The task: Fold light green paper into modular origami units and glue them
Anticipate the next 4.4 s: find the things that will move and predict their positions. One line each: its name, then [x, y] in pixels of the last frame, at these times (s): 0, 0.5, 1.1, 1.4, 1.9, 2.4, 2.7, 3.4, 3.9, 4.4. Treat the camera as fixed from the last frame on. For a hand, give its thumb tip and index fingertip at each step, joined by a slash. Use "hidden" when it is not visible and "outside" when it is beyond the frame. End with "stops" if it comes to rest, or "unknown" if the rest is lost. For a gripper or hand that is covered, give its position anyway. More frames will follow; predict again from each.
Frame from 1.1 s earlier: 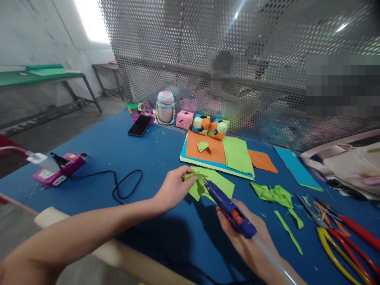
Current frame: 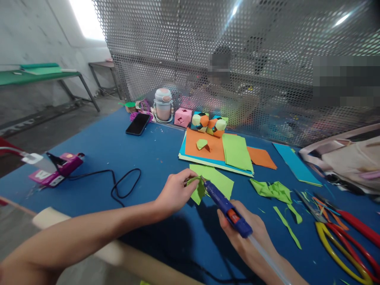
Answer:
blue hot glue gun: [227, 209] [230, 212] [232, 211] [235, 211] [211, 215] [214, 214] stops
folded light green origami unit: [198, 188] [198, 189] [198, 188] [197, 185] [185, 162] [188, 168] [194, 173] [194, 179] [194, 181] [194, 183]
left hand: [197, 180]/[199, 183] [197, 181]/[199, 183] [197, 180]/[200, 183] [196, 178]/[198, 180] [186, 156]/[183, 156] [191, 161]/[187, 161] [196, 166]/[194, 165] [196, 167]/[194, 171] [196, 169]/[196, 172] [196, 169]/[198, 173]
right hand: [221, 214]/[223, 219] [221, 214]/[224, 219] [223, 215]/[225, 222] [224, 213]/[227, 220] [210, 218]/[209, 218] [232, 234]/[218, 211] [236, 179]/[229, 177] [199, 165]/[200, 171] [199, 169]/[198, 171] [199, 170]/[198, 170]

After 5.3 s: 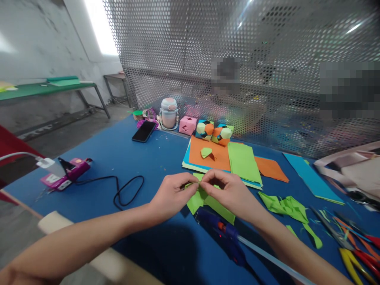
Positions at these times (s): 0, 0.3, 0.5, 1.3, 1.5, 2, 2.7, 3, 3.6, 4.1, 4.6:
folded light green origami unit: [196, 198] [197, 198] [197, 197] [198, 190] [199, 181] [200, 182] [198, 184] [199, 187] [197, 185] stops
left hand: [197, 183]/[201, 190] [198, 183]/[202, 188] [200, 183]/[202, 189] [196, 183]/[199, 186] [190, 175]/[192, 179] [193, 179]/[189, 181] [197, 177]/[201, 177] [198, 176]/[200, 181] [196, 173]/[197, 178] [196, 176]/[198, 180] [195, 178]/[197, 180]
right hand: [201, 183]/[203, 189] [203, 183]/[202, 189] [204, 184]/[203, 191] [203, 183]/[200, 191] [203, 179]/[201, 175] [202, 179]/[200, 174] [201, 178]/[198, 179] [203, 176]/[199, 180] [203, 177]/[203, 180] [202, 177]/[200, 179] [200, 178]/[197, 178]

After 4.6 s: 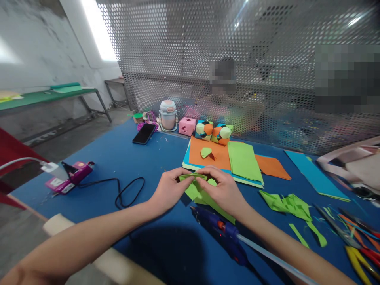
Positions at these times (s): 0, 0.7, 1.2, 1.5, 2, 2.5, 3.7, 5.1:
blue hot glue gun: [218, 226] [218, 226] [218, 226] [218, 226] [219, 229] [244, 239] [240, 236] [245, 227]
folded light green origami unit: [194, 186] [194, 187] [191, 178] [191, 176] [191, 178] [201, 201] [201, 208] [190, 179]
left hand: [194, 177]/[196, 179] [196, 179]/[197, 180] [191, 171]/[192, 175] [191, 169]/[191, 172] [191, 170]/[191, 174] [200, 191]/[204, 196] [201, 195]/[204, 202] [189, 172]/[190, 176]
right hand: [199, 178]/[195, 178] [200, 178]/[196, 180] [213, 177]/[206, 173] [250, 251]/[225, 217] [221, 234]/[217, 227] [239, 239]/[236, 231] [236, 240]/[233, 234] [230, 231]/[232, 235]

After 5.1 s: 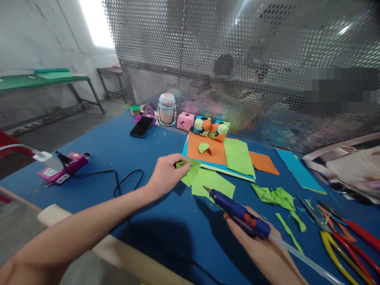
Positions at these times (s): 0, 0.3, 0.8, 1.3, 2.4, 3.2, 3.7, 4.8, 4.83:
blue hot glue gun: [240, 215] [211, 221] [214, 218] stops
folded light green origami unit: [190, 171] [186, 167] [192, 176] [192, 182] [195, 190] [196, 187] [195, 192] [200, 175] [200, 175]
left hand: [189, 164]/[189, 169] [186, 160]/[186, 164] [193, 168]/[194, 172] [195, 173]/[196, 177] [194, 178]/[199, 183] [196, 175]/[198, 179] [194, 179]/[195, 183] [191, 171]/[198, 171] [191, 171]/[197, 170]
right hand: [226, 219]/[227, 222] [210, 225]/[208, 226] [239, 220]/[226, 211] [197, 171]/[198, 173] [200, 175]/[201, 181] [202, 176]/[199, 180] [200, 179]/[201, 185] [198, 179]/[196, 170] [196, 180]/[195, 169]

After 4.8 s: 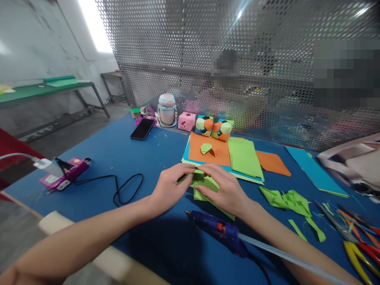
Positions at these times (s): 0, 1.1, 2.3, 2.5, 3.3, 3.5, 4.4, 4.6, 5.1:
folded light green origami unit: [200, 180] [195, 175] [194, 171] [194, 170] [195, 177] [206, 166] [239, 166] [240, 167] [236, 165]
left hand: [191, 175]/[198, 174] [195, 180]/[198, 168] [190, 172]/[192, 161] [194, 174]/[193, 161] [194, 174]/[193, 162] [192, 168]/[192, 161] [189, 169]/[192, 165] [188, 167]/[190, 162] [183, 157]/[186, 152]
right hand: [197, 185]/[195, 173] [202, 177]/[197, 172] [201, 175]/[200, 166] [200, 176]/[199, 168] [202, 176]/[200, 166] [216, 166]/[214, 158] [249, 171]/[241, 162] [253, 179]/[243, 169] [234, 252]/[232, 247]

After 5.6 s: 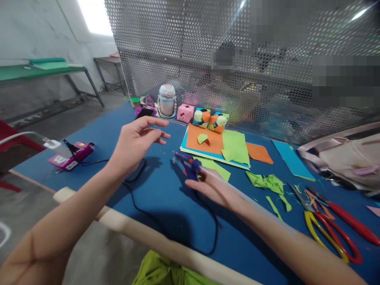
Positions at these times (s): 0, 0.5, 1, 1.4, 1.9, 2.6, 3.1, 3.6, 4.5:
blue hot glue gun: [189, 165] [163, 139] stops
crumpled light green paper: [258, 180] [258, 180] [258, 180] [260, 181] [261, 189] [254, 195] [253, 193] [249, 190] [250, 199]
left hand: [164, 131]/[168, 126] [179, 178]/[193, 178] [199, 188]/[211, 191] [221, 192]/[228, 194] [257, 195]/[249, 184] [247, 189]/[241, 190] [245, 185]/[239, 187] [237, 174]/[225, 174] [245, 207]/[248, 193]
right hand: [186, 182]/[195, 184] [153, 145]/[162, 152] [174, 157]/[177, 157] [258, 184]/[253, 180] [262, 207]/[259, 201] [255, 201]/[254, 200] [251, 202]/[249, 194] [259, 198]/[261, 202] [261, 191]/[255, 196]

